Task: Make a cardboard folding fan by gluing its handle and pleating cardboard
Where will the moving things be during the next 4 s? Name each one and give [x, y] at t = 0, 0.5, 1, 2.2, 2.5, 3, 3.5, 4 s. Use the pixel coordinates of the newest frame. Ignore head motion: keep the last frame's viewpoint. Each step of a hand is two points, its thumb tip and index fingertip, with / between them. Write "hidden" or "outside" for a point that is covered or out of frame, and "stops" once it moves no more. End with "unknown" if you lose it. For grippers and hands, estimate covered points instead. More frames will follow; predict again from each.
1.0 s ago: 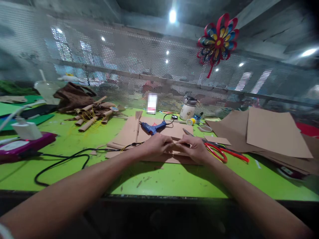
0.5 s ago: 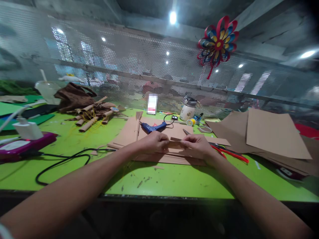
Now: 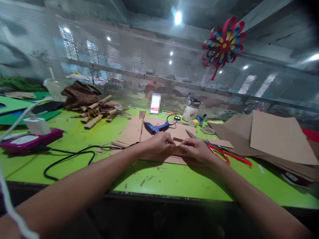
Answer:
left hand: [174, 146]/[172, 151] [176, 151]/[178, 145] [174, 151]/[172, 151] [175, 151]/[174, 153] [177, 153]/[179, 155] [175, 154]/[178, 156] [172, 151]/[174, 155] [169, 151]/[170, 154]
right hand: [182, 146]/[181, 149] [182, 143]/[178, 145] [180, 152]/[181, 154] [179, 151]/[181, 153] [180, 151]/[182, 154] [181, 152]/[179, 155] [184, 159]/[188, 165] [182, 158]/[186, 162]

